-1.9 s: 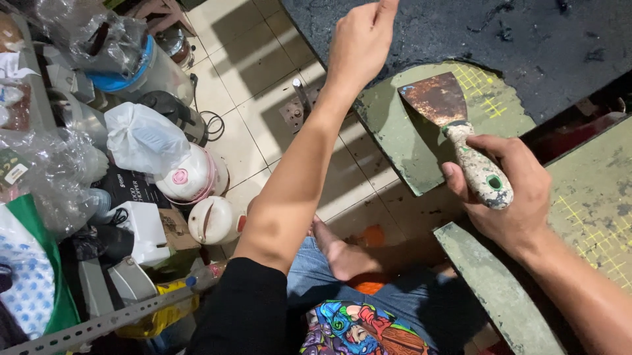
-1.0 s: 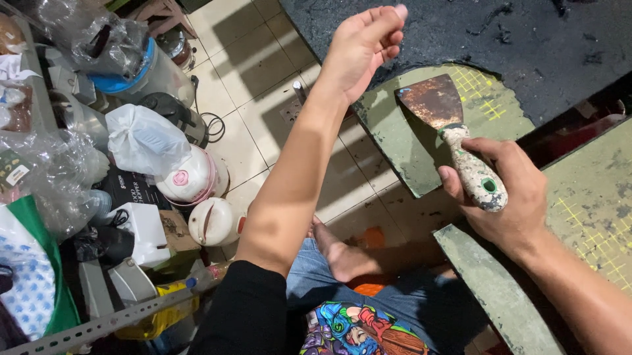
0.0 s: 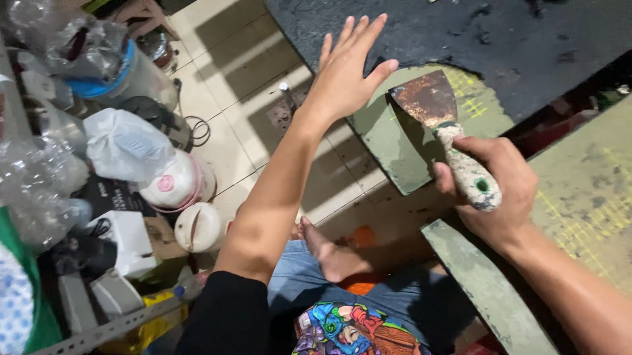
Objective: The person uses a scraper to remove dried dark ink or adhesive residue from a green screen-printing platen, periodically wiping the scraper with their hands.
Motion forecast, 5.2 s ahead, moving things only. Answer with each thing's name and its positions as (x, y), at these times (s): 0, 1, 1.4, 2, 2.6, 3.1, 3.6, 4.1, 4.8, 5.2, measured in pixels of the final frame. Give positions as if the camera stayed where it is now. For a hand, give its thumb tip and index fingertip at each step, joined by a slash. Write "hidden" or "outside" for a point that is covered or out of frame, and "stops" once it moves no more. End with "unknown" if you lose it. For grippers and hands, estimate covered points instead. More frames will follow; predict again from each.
rusty scraper with paint-crusted white handle: (448, 134) (449, 147) (474, 140) (424, 138) (423, 133) (426, 131) (423, 133) (401, 146) (402, 148) (405, 141)
left hand: (395, 62)/(384, 19) (340, 107)/(343, 87) (377, 87)/(366, 50) (372, 78)/(380, 62) (370, 80)/(373, 66) (370, 79)/(372, 67) (367, 79)/(370, 67) (366, 78)/(369, 68) (363, 76)/(367, 65) (361, 76)/(366, 64)
right hand: (439, 167)/(457, 145) (447, 175)/(455, 146) (477, 161)/(482, 127) (424, 163)/(432, 129) (415, 146)/(429, 128) (418, 149)/(434, 130) (415, 152)/(430, 134) (398, 160)/(413, 144) (402, 163)/(417, 142) (403, 158)/(416, 139)

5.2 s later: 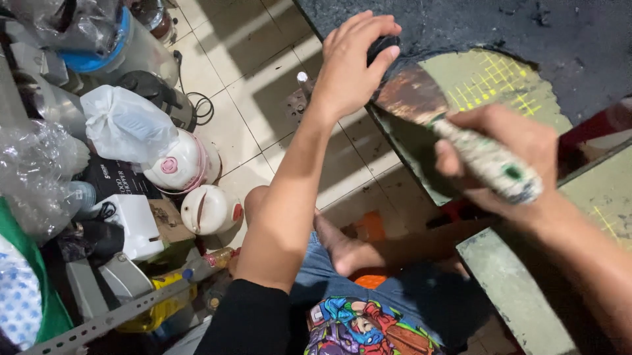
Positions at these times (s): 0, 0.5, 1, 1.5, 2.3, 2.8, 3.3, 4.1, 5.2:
rusty scraper with paint-crusted white handle: (444, 128) (474, 113) (459, 120) (469, 117) (469, 126) (468, 116) (456, 128) (471, 101) (491, 131)
left hand: (393, 48)/(398, 34) (388, 40)/(398, 34) (387, 19)/(404, 30) (442, 112)/(469, 75) (461, 132)/(487, 92) (457, 100)/(482, 95) (451, 117)/(475, 106) (455, 82)/(480, 82) (469, 101)/(500, 94)
right hand: (442, 148)/(456, 125) (459, 138)/(475, 116) (450, 142)/(460, 124) (455, 130)/(468, 108) (481, 168)/(484, 129) (479, 152)/(480, 122) (468, 168)/(466, 135) (484, 125)/(482, 105) (514, 155)/(513, 122)

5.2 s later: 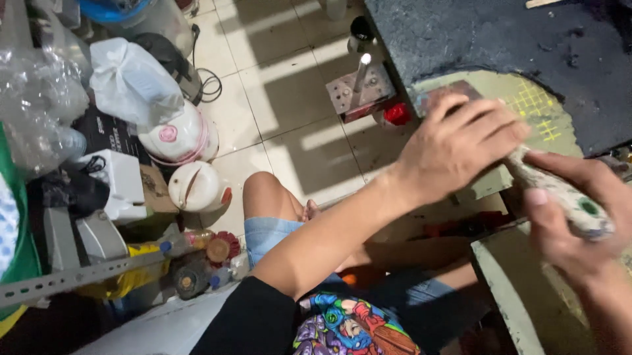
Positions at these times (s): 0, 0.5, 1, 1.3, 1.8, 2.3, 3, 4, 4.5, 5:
rusty scraper with paint-crusted white handle: (513, 158) (457, 179) (452, 175) (450, 184) (449, 177) (448, 182) (492, 149) (460, 196) (441, 214) (434, 200)
left hand: (497, 127)/(528, 125) (455, 155)/(461, 160) (446, 147)/(449, 157) (451, 154)/(455, 161) (440, 147)/(449, 157) (452, 161)/(459, 160) (493, 159)/(516, 130) (425, 180)/(428, 171) (458, 208)/(439, 154) (447, 192)/(439, 143)
right hand: (534, 182)/(535, 153) (473, 217)/(474, 187) (467, 214)/(469, 187) (460, 226)/(466, 193) (465, 212)/(467, 185) (442, 233)/(458, 191) (523, 192)/(520, 157) (454, 262)/(474, 225) (441, 246)/(428, 212) (429, 231)/(422, 202)

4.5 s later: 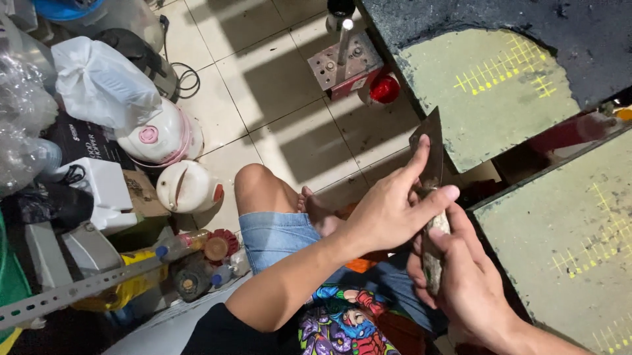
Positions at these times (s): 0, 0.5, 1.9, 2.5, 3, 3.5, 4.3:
rusty scraper with paint-crusted white handle: (433, 195) (425, 181) (415, 170) (407, 126) (431, 170) (436, 196) (430, 209)
left hand: (450, 188)/(425, 131) (438, 172)/(425, 119) (430, 149)/(415, 97) (426, 115)/(402, 73) (445, 168)/(427, 112) (449, 175)/(428, 120) (442, 185)/(420, 132)
right hand: (436, 229)/(419, 194) (422, 214)/(412, 184) (412, 193)/(407, 164) (410, 162)/(400, 135) (433, 215)/(421, 183) (435, 221)/(420, 189) (429, 228)/(418, 195)

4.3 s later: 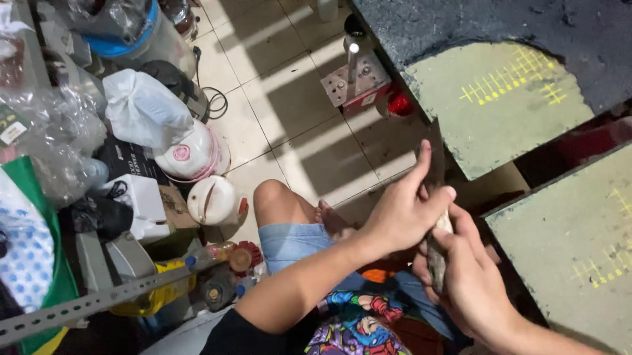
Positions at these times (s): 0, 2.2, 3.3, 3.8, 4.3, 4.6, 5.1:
rusty scraper with paint-crusted white handle: (436, 202) hidden hidden hidden (346, 44) (329, 44) (439, 74)
left hand: (444, 177)/(424, 131) (407, 131)/(399, 136) (393, 142)/(398, 132) (402, 151)/(398, 150) (404, 150)/(397, 151) (407, 146)/(405, 143) (407, 155)/(400, 161)
right hand: (435, 219)/(426, 190) (388, 72)/(359, 69) (345, 52)/(355, 62) (345, 47)/(364, 74) (328, 55)/(341, 32) (313, 65)/(336, 61) (365, 73)/(371, 62)

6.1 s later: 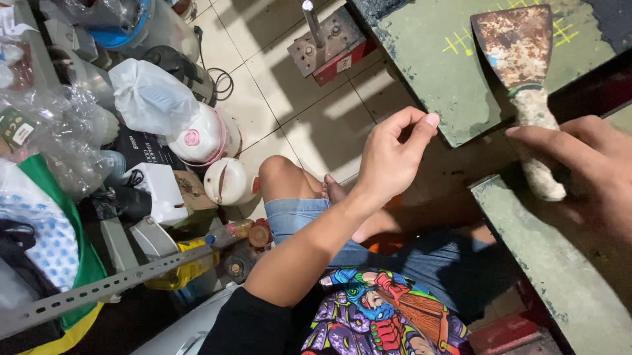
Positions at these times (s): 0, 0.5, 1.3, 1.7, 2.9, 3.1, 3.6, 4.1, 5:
rusty scraper with paint-crusted white handle: (528, 97) (547, 99) (558, 90) (553, 100) (522, 113) (514, 115) (523, 113) (529, 120) (523, 126)
left hand: (434, 117)/(431, 138) (438, 114)/(434, 131) (562, 70)/(544, 14) (532, 75)/(522, 35) (501, 81)/(494, 45) (500, 86)/(486, 50) outside/(435, 32) (473, 28)/outside (452, 32)/(453, 5)
right hand: (520, 198)/(514, 133) (556, 173)/(541, 131) (549, 170)/(544, 130) (542, 166)/(550, 111) (522, 171)/(543, 118) (511, 169)/(536, 120) (530, 173)/(548, 132) (530, 184)/(575, 129) (518, 180)/(543, 129)

